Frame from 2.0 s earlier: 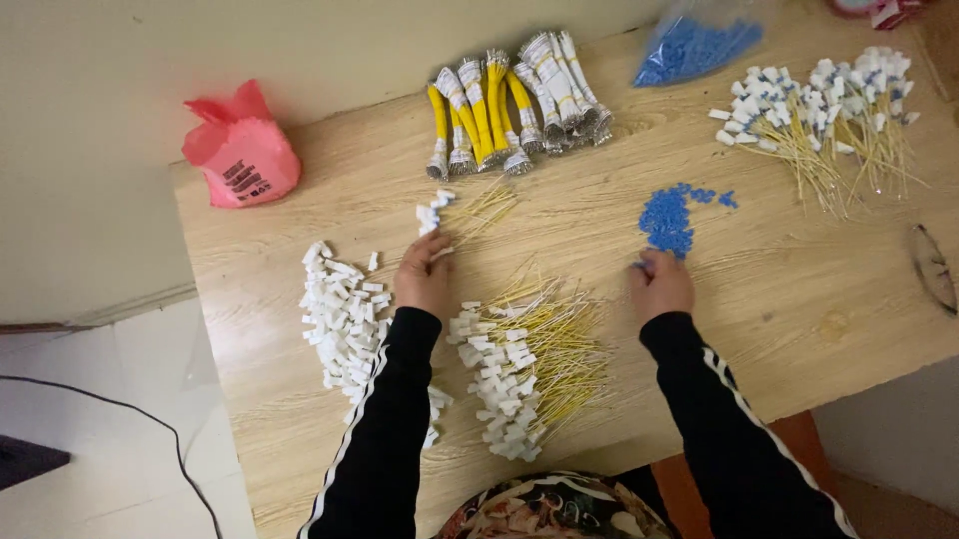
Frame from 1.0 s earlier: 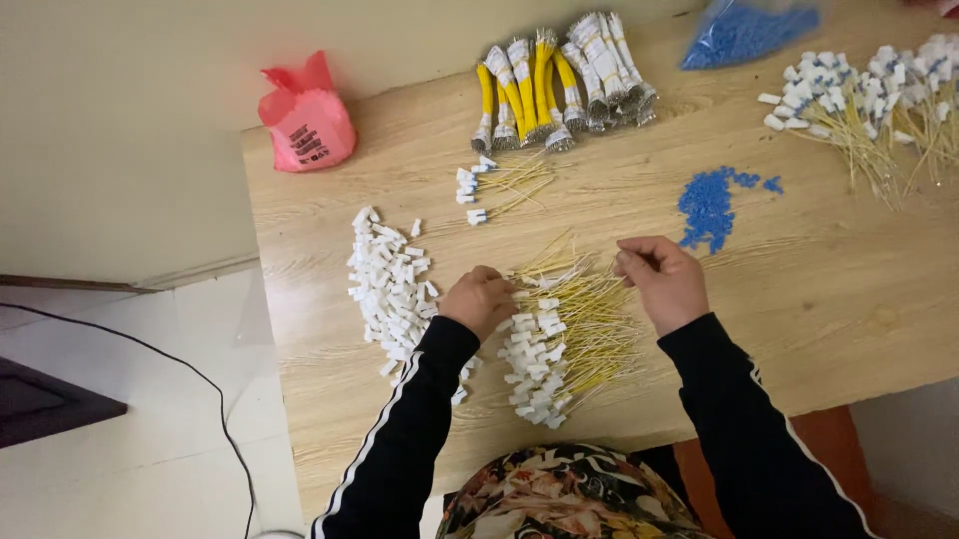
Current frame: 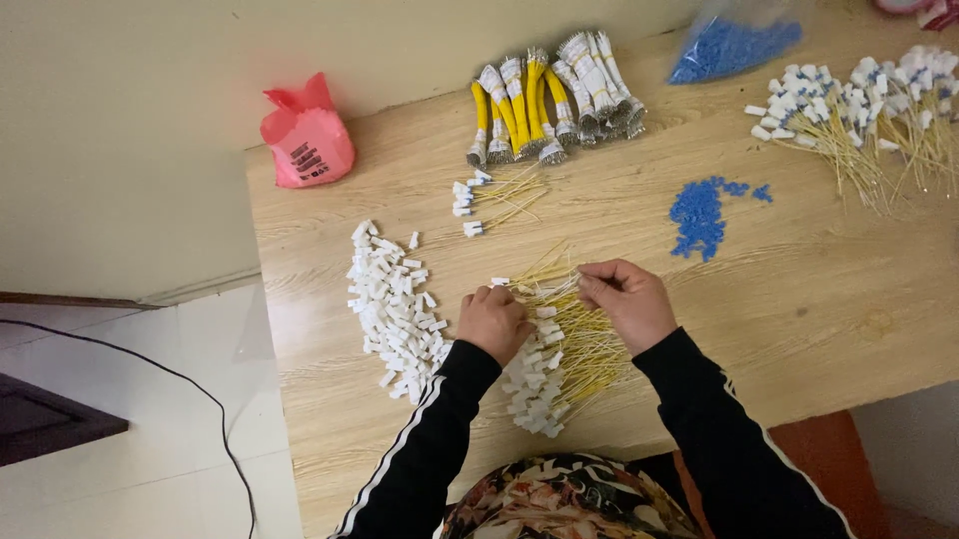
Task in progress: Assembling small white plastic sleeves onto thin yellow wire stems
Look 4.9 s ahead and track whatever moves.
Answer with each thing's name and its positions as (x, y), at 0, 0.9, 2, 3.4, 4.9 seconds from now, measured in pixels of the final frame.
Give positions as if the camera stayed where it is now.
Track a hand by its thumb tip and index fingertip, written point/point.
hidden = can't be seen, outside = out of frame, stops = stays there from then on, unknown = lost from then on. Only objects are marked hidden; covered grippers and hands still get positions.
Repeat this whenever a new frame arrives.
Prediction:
white sleeve with yellow and white wires: hidden (542, 278) (533, 246) (488, 242) (488, 242)
small blue plastic clip: (578, 273) (557, 275) (535, 244) hidden hidden
left hand: (529, 329)/(522, 321) (529, 281)/(541, 264) (527, 243)/(533, 234) (549, 323)/(545, 312) (538, 276)/(540, 254)
right hand: (581, 280)/(582, 274) (564, 278)/(561, 268) (550, 252)/(543, 234) (644, 256)/(645, 247) (561, 259)/(560, 251)

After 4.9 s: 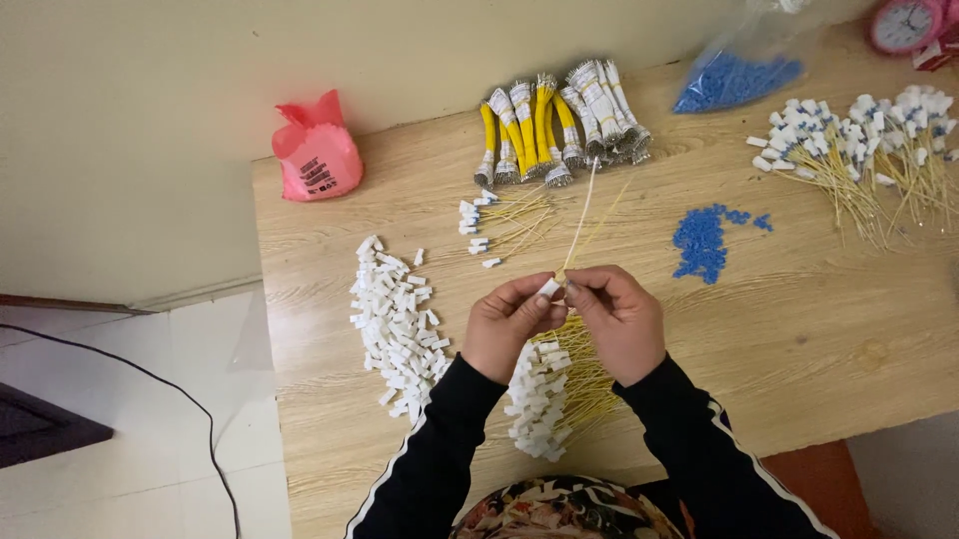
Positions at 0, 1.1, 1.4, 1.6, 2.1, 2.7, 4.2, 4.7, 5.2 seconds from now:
white sleeve with yellow and white wires: (554, 283) (532, 270) (485, 242) (483, 243) (483, 243) hidden hidden hidden hidden
white sleeve with yellow and white wires: hidden hidden hidden hidden hidden hidden (533, 277) (553, 292) (551, 281)
small blue plastic clip: (566, 283) (532, 270) hidden hidden hidden hidden hidden hidden hidden
small blue plastic clip: hidden hidden hidden hidden hidden hidden (577, 291) (563, 290) (553, 283)
left hand: (546, 299)/(548, 277) (526, 276)/(529, 262) (485, 253)/(483, 233) (483, 268)/(478, 247) (527, 327)/(527, 310) (568, 370)/(563, 342) (525, 293)/(527, 272) (561, 313)/(556, 285) (550, 300)/(549, 277)
right hand: (572, 285)/(571, 277) (550, 287)/(541, 259) (665, 286)/(678, 282) (669, 279)/(679, 276) (678, 272)/(688, 273) (664, 287)/(676, 276) (578, 297)/(578, 285) (565, 293)/(565, 284) (564, 286)/(559, 275)

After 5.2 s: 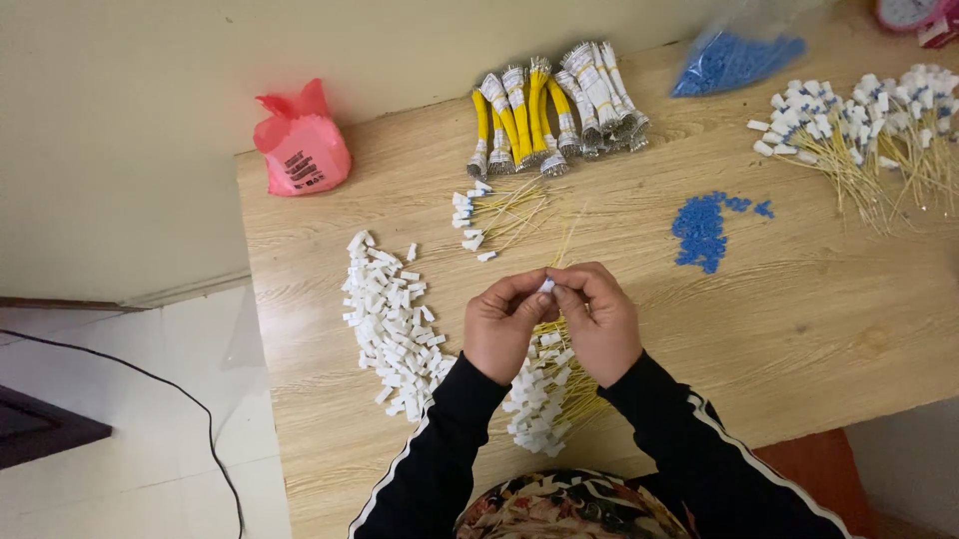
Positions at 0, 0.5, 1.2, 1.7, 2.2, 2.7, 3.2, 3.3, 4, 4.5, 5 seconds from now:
white sleeve with yellow and white wires: (548, 284) (494, 240) (488, 248) (488, 248) (488, 248) (488, 248) (488, 248) (488, 248) hidden hidden hidden
white sleeve with yellow and white wires: hidden hidden hidden hidden (544, 305) (547, 301) (545, 292) (542, 286) (484, 247) hidden hidden
small blue plastic clip: hidden hidden hidden hidden (578, 300) (556, 295) (548, 290) (544, 282) hidden hidden hidden
left hand: (548, 298)/(546, 274) (489, 251)/(488, 237) (527, 338)/(526, 325) (574, 363)/(557, 349) (556, 319)/(540, 289) (561, 316)/(552, 292) (550, 302)/(544, 285) (547, 293)/(541, 277) (488, 279)/(485, 261) (571, 389)/(553, 372) (574, 368)/(566, 355)
right hand: (562, 285)/(557, 274) (666, 272)/(677, 259) (682, 264)/(690, 263) (664, 283)/(671, 276) (577, 307)/(580, 294) (563, 293)/(560, 289) (560, 297)/(551, 282) (555, 292)/(545, 275) (661, 259)/(670, 255) (640, 295)/(645, 284) (625, 312)/(620, 303)

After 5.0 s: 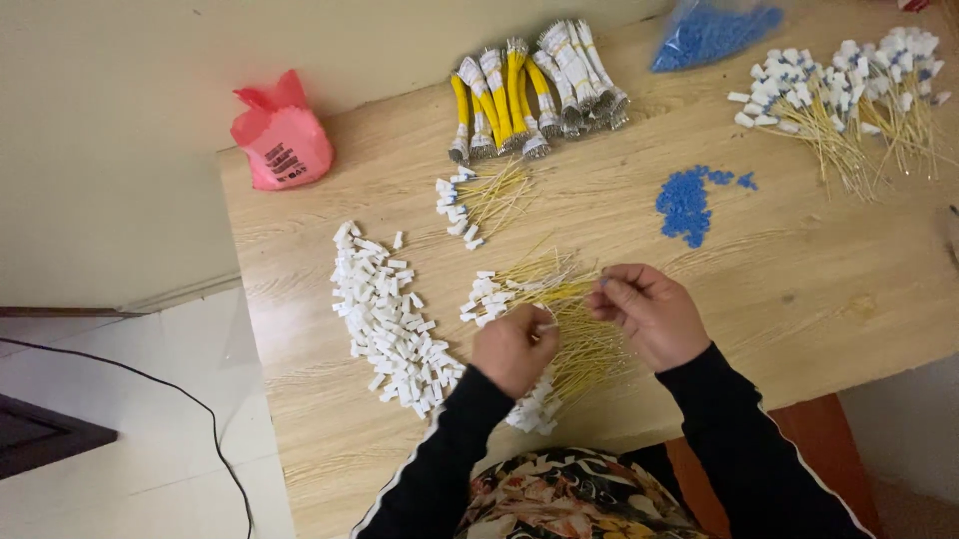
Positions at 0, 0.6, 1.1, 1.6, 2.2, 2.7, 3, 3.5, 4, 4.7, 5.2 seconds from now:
white sleeve with yellow and white wires: (545, 317) (545, 279) (538, 274) (529, 273) (488, 223) hidden hidden hidden hidden hidden hidden
white sleeve with yellow and white wires: hidden hidden hidden hidden hidden hidden hidden (533, 278) (540, 271) (540, 273) (507, 235)
small blue plastic clip: (604, 279) (559, 272) (544, 264) (532, 268) hidden hidden hidden hidden hidden hidden hidden
small blue plastic clip: hidden hidden hidden hidden hidden hidden hidden (567, 271) (552, 265) (546, 266) (510, 232)
left hand: (561, 342)/(554, 330) (544, 290)/(543, 270) (540, 283)/(541, 263) (526, 278)/(531, 263) (491, 228)/(488, 220) (484, 295)/(482, 278) (528, 304)/(522, 285) (540, 287)/(540, 269) (535, 288)/(527, 257) (542, 291)/(538, 266) (504, 245)/(504, 229)
right hand: (608, 283)/(603, 275) (557, 280)/(557, 267) (546, 273)/(543, 262) (542, 275)/(537, 258) (638, 242)/(646, 237) (673, 238)/(680, 238) (642, 251)/(642, 255) (573, 276)/(574, 271) (550, 270)/(553, 258) (550, 273)/(548, 259) (576, 251)/(574, 224)

